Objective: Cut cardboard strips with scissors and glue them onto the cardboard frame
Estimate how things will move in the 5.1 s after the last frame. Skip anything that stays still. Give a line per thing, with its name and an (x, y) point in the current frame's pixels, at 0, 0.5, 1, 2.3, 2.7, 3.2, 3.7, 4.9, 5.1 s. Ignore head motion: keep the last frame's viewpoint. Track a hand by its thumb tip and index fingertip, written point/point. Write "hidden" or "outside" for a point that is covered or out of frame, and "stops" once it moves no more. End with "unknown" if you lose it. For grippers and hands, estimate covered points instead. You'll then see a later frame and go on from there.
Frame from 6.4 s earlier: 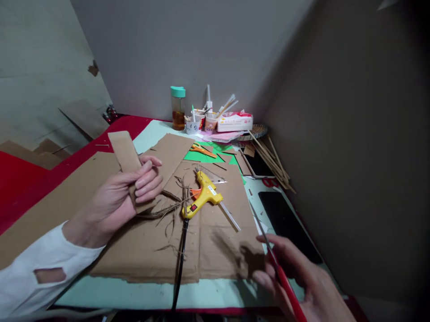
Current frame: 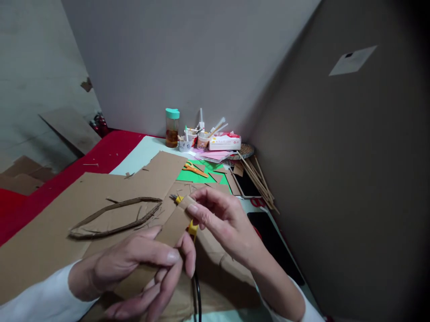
cardboard strip: (173, 229) (184, 204) (173, 216) hidden hidden hidden (177, 226) (180, 246) (177, 246)
left hand: (180, 252)/(190, 271) (170, 196)/(168, 198) (165, 188)/(158, 191) (182, 223)/(180, 235) (183, 229)/(187, 243) (186, 233)/(191, 247) (180, 227)/(188, 217) (191, 251)/(195, 240) (189, 243)/(199, 219)
right hand: (189, 204)/(188, 206) (207, 200)/(215, 208) (181, 228)/(181, 233) (189, 227)/(181, 222) (191, 231)/(181, 224) (194, 227)/(190, 225) (184, 217)/(189, 239) unknown

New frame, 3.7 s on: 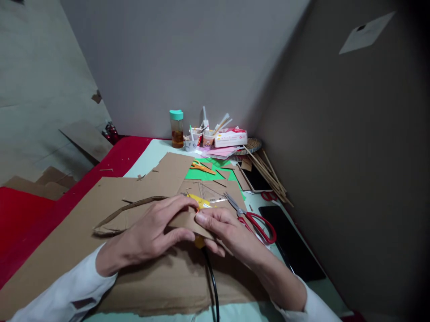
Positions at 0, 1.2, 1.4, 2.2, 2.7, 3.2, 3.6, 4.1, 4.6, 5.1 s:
cardboard strip: (188, 221) (193, 240) (189, 239) (195, 223) (200, 221) (197, 223) (197, 230) (202, 223) (135, 200) (133, 203)
left hand: (191, 222)/(198, 212) (203, 243)/(207, 234) (200, 236)/(209, 213) (198, 221)/(195, 227) (204, 228)/(196, 246) (203, 224)/(192, 242) (204, 233)/(198, 256) (201, 235)/(203, 257) (135, 211)/(125, 220) (130, 214)/(123, 193)

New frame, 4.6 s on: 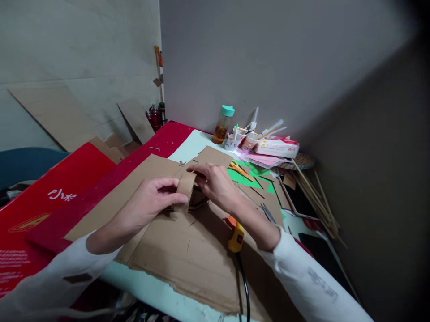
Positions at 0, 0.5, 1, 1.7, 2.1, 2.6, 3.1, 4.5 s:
cardboard strip: (186, 184) (181, 186) (180, 189) (179, 191) (178, 193) (183, 205) (183, 211) (198, 216)
boat-shaped cardboard frame: (188, 197) (188, 197) (188, 197) (188, 197) (178, 199) (179, 216) (184, 217) (199, 224)
left hand: (189, 196)/(179, 201) (181, 196)/(177, 175) (179, 194)/(182, 181) (175, 199)/(178, 180) (167, 196)/(171, 178) (173, 196)/(181, 184) (187, 209)/(190, 192) (189, 208)/(206, 204)
right hand: (198, 177)/(186, 173) (192, 182)/(183, 178) (192, 179)/(181, 185) (187, 185)/(181, 184) (186, 196)/(188, 193) (195, 222)/(194, 219) (184, 229)/(193, 219) (204, 229)/(210, 241)

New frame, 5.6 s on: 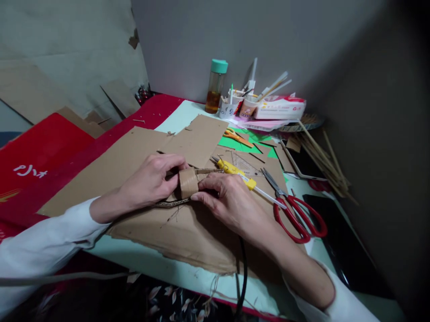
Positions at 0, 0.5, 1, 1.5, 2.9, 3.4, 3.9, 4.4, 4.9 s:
cardboard strip: (188, 182) (191, 179) (192, 178) (190, 180) (204, 152) (188, 162) (191, 191) (194, 202) (197, 203)
boat-shaped cardboard frame: (187, 190) (187, 186) (188, 185) (188, 185) (200, 145) (192, 172) (179, 172) (179, 176) (181, 177)
left hand: (180, 173)/(187, 175) (184, 181)/(193, 165) (179, 188)/(193, 168) (177, 188)/(193, 169) (171, 135)/(169, 112) (168, 138)/(184, 132) (191, 163)/(170, 127) (193, 172)/(186, 153) (195, 172)/(191, 159)
right hand: (194, 194)/(203, 206) (197, 192)/(204, 203) (197, 189)/(210, 202) (197, 191)/(206, 205) (236, 159)/(231, 169) (213, 178)/(211, 184) (218, 184)/(207, 180) (217, 185)/(202, 195) (219, 182)/(207, 202)

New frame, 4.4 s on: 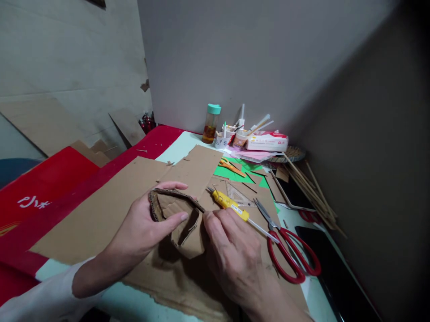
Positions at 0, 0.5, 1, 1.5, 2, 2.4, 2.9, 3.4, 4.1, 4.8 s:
cardboard strip: (190, 240) (192, 242) (208, 227) (200, 227) (186, 220) (189, 212) stops
boat-shaped cardboard frame: (177, 215) (179, 216) (185, 217) (183, 224) (184, 220) (184, 215) (185, 218) (187, 219) (181, 222) (182, 222)
left hand: (189, 209)/(184, 188) (192, 209)/(189, 196) (188, 209)/(184, 196) (183, 219)/(188, 204) (192, 207)/(193, 219) (184, 199)/(184, 212) (182, 204)/(185, 216) (180, 204)/(192, 208) (179, 206)/(183, 213) (174, 210)/(181, 207)
right hand: (211, 224)/(197, 232) (212, 222)/(202, 240) (219, 227)/(206, 223) (215, 225)/(199, 220) (211, 210)/(204, 203) (192, 227)/(195, 234) (204, 221)/(198, 235) (202, 225)/(198, 236) (197, 219)/(200, 217) (194, 225)/(195, 225)

